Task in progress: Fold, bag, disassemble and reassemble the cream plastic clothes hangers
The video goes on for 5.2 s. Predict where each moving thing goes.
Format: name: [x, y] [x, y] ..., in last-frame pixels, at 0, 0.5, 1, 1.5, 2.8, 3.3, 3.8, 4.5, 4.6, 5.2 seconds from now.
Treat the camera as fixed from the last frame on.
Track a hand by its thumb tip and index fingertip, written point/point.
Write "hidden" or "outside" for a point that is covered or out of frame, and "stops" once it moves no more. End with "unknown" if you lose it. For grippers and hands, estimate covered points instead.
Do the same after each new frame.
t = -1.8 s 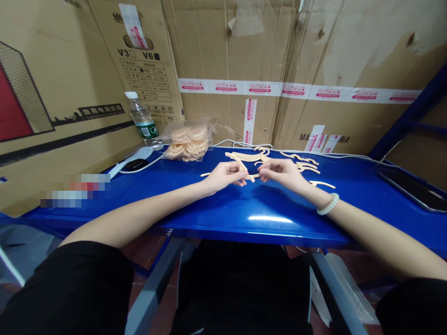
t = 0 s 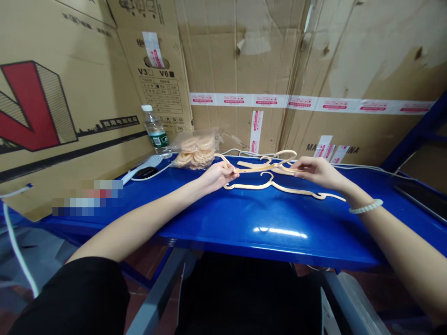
cream plastic hanger: [272, 166] [273, 161] [278, 150] [270, 179] [273, 186] stops
cream hanger end piece: [226, 161] [223, 162] [222, 162] [228, 199] [228, 186] hidden hidden hidden hidden [225, 179]
left hand: [237, 171]/[232, 168] [233, 171]/[230, 167] [237, 165]/[237, 167] [246, 190]/[242, 186] [235, 193]/[238, 183] [235, 190]/[237, 184] [228, 191]/[231, 187] [224, 187]/[225, 188] [225, 186]/[225, 187] [228, 184]/[231, 179]
right hand: [292, 175]/[292, 173] [290, 177]/[290, 175] [294, 171]/[293, 166] [295, 192]/[293, 189] [324, 202]/[314, 188] [326, 203]/[320, 193] [326, 200]/[320, 192] [323, 201]/[319, 192] [323, 201]/[320, 192] [321, 188]/[318, 183]

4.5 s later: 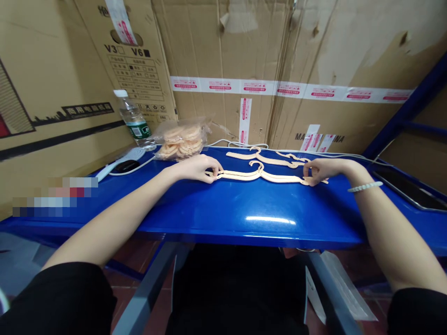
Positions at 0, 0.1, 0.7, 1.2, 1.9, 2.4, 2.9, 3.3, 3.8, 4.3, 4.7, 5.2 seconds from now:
cream plastic hanger: [257, 156] [257, 156] [257, 156] [257, 156] [257, 156] [257, 156] [257, 156] [257, 156] [258, 156] [264, 142] [267, 147] [266, 150]
cream hanger end piece: hidden hidden hidden [304, 153] [308, 154] [308, 148] [238, 175] [228, 162] [207, 147] [205, 149] [211, 150] [213, 152]
left hand: [213, 178]/[214, 178] [214, 177]/[214, 177] [217, 174]/[221, 170] [236, 192]/[234, 195] [244, 205]/[235, 207] [243, 204]/[236, 205] [248, 185]/[251, 172] [240, 165]/[235, 172] [225, 152]/[219, 153] [222, 151]/[217, 153] [227, 156]/[217, 157] [227, 158]/[218, 159]
right hand: [310, 187]/[307, 180] [310, 188]/[307, 180] [309, 176]/[306, 170] [316, 157]/[310, 155] [309, 162]/[313, 165] [310, 145]/[313, 146] [250, 182]/[256, 180] [274, 167]/[272, 165] [279, 165]/[281, 166] [285, 159]/[287, 156] stops

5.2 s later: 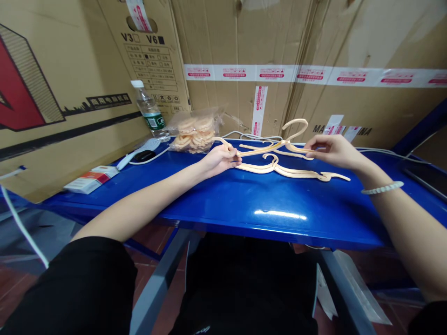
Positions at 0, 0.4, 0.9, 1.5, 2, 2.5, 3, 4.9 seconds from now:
cream plastic hanger: [284, 142] [278, 138] [284, 143] [279, 145] [279, 142] [285, 123] [275, 166] [276, 172]
cream hanger end piece: [226, 144] [225, 145] [226, 143] [222, 144] [220, 143] [220, 138] [221, 168] [218, 169]
left hand: [240, 151]/[232, 151] [240, 153]/[230, 152] [240, 152]/[230, 152] [235, 155]/[229, 151] [234, 153]/[227, 148] [237, 144]/[235, 147] [259, 194]/[262, 193] [252, 179]/[252, 166]
right hand: [304, 156]/[306, 152] [299, 155]/[303, 152] [303, 151]/[308, 149] [301, 153]/[305, 152] [300, 155]/[306, 153] [302, 152]/[307, 148] [307, 178]/[308, 175] unknown

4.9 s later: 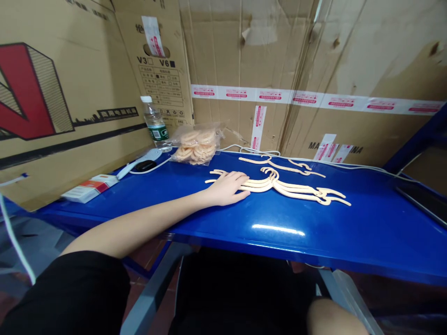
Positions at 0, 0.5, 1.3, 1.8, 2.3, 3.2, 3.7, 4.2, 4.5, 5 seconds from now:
cream plastic hanger: [269, 162] [269, 162] [269, 162] [269, 162] [269, 162] [269, 162] [269, 163] [275, 153] [286, 147] [284, 157]
cream hanger end piece: [299, 165] [299, 165] [299, 165] [300, 165] [299, 162] [244, 173] [229, 158] [223, 153] [225, 153] [230, 155]
left hand: [249, 192]/[249, 179] [255, 208]/[262, 210] [254, 206]/[261, 209] [254, 208]/[260, 211] [255, 206]/[262, 210] [259, 178]/[253, 184] [239, 162]/[238, 164] [239, 158]/[235, 160] [240, 159]/[234, 159] [238, 163]/[233, 162]

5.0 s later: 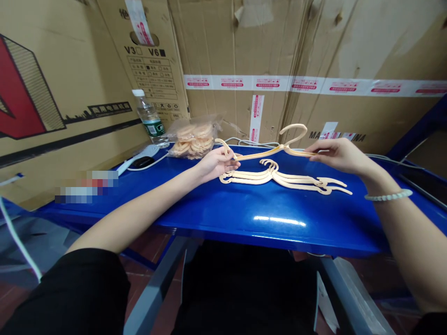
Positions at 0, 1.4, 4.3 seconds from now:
cream plastic hanger: [284, 147] [273, 178] [268, 161]
cream hanger end piece: [226, 147] [215, 187] hidden
left hand: [237, 156]/[231, 154] [257, 209]/[254, 209] [250, 178]/[255, 179]
right hand: [307, 159]/[304, 156] [308, 190]/[310, 186] unknown

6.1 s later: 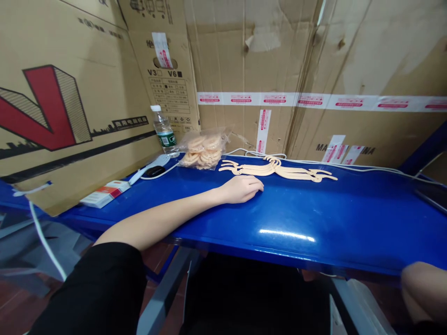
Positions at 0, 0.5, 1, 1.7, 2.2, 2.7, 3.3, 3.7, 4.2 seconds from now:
cream plastic hanger: [275, 172] [275, 172] [275, 172] [275, 173] [279, 174] [278, 174] [289, 151] [272, 167] [273, 168]
left hand: [257, 190]/[261, 192] [257, 191]/[261, 193] [256, 190]/[258, 190] [249, 180]/[241, 166] [244, 179]/[245, 169] [254, 185]/[256, 179] [250, 172]/[245, 167] [249, 183]/[255, 174] [253, 176]/[250, 169]

